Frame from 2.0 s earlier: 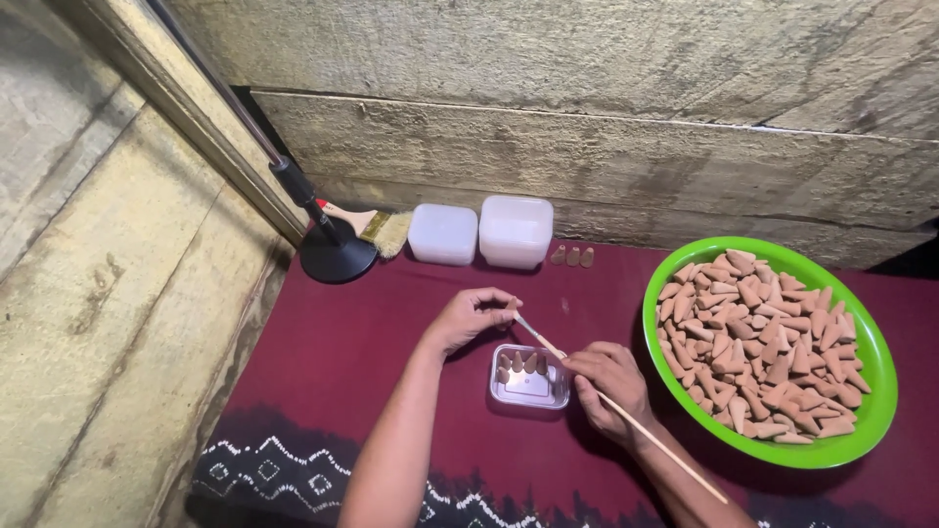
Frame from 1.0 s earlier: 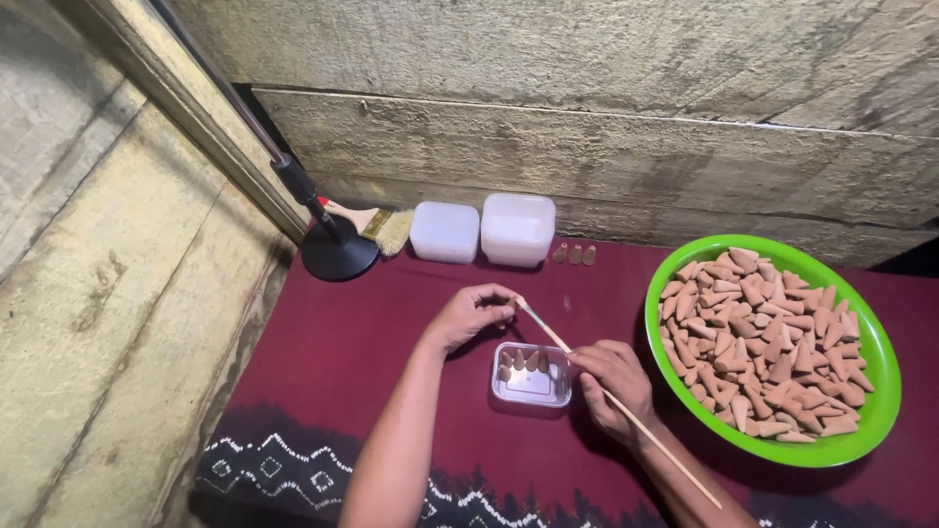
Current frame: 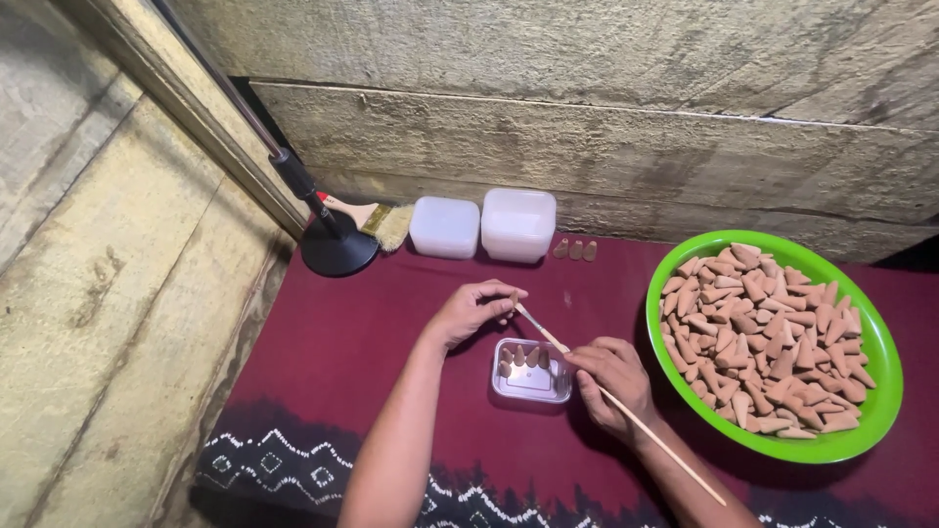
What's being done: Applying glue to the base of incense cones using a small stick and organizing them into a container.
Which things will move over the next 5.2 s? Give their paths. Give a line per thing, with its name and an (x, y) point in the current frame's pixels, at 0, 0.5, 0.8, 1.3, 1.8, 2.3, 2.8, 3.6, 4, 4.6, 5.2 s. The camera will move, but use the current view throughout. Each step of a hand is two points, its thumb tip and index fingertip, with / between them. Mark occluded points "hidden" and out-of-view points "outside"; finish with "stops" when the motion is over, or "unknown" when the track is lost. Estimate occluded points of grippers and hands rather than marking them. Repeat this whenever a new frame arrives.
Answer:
thin wooden paintbrush: (619, 405) (617, 403) (616, 404) (617, 406) (617, 404) (616, 401) (617, 406) (619, 406) (632, 393) (638, 374) (642, 364)
brown incense cone: (515, 299) (515, 297) (515, 297) (516, 298) (516, 299) (517, 300) (515, 298) (517, 304) (496, 280) (492, 274) (519, 364)
left hand: (515, 303)/(525, 294) (516, 305)/(524, 292) (515, 304)/(522, 292) (518, 307)/(524, 294) (517, 307)/(526, 295) (515, 308)/(521, 295) (517, 309)/(522, 294) (517, 310)/(528, 296) (496, 284)/(501, 269) (484, 263)/(487, 266) (525, 354)/(521, 347)
right hand: (580, 370)/(569, 360) (579, 370)/(567, 358) (582, 372)/(572, 355) (578, 372)/(568, 360) (579, 372)/(567, 356) (584, 372)/(572, 353) (579, 373)/(569, 361) (583, 372)/(570, 361) (600, 356)/(583, 344) (607, 340)/(589, 333) (608, 333)/(592, 327)

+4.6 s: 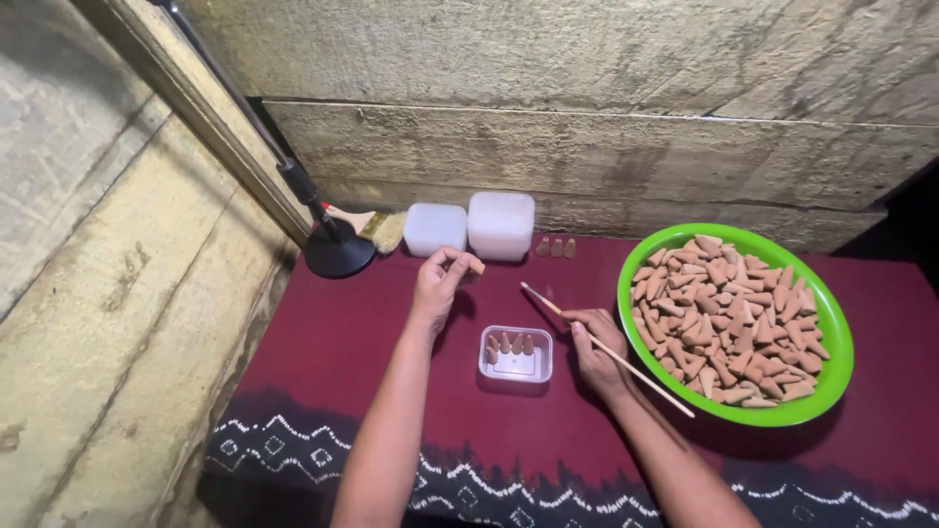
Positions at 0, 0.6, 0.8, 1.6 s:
brown incense cone: (475, 265) (497, 340) (500, 356) (507, 359)
left hand: (467, 255)/(471, 259) (502, 331)/(498, 325) (507, 343)/(499, 338) (509, 351)/(500, 345)

